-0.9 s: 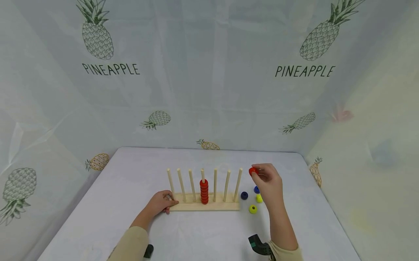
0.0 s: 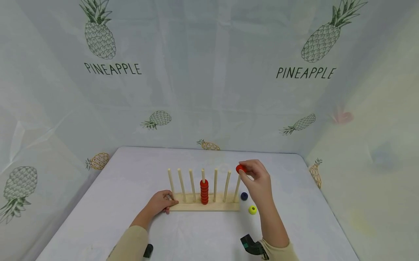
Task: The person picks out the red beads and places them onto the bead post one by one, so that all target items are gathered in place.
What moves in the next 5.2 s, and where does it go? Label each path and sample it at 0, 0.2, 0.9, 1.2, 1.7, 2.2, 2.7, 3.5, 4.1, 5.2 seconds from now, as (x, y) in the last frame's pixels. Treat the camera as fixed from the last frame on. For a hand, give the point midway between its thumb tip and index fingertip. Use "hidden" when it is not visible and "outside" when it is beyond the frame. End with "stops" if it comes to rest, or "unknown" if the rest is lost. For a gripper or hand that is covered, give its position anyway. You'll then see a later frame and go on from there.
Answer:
red wooden bead: (240, 169) (237, 168) (221, 168) (216, 168) (210, 169) (208, 168) (205, 169) stops
right hand: (241, 169) (237, 169) (221, 170) (216, 171) (210, 171) (207, 170) (205, 169) (203, 170) stops

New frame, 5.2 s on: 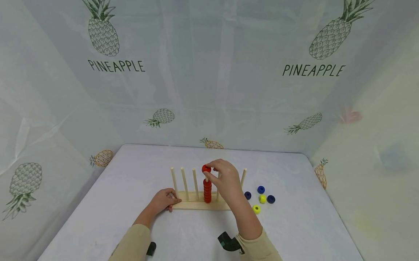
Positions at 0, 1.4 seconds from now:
red wooden bead: (206, 169) (207, 180)

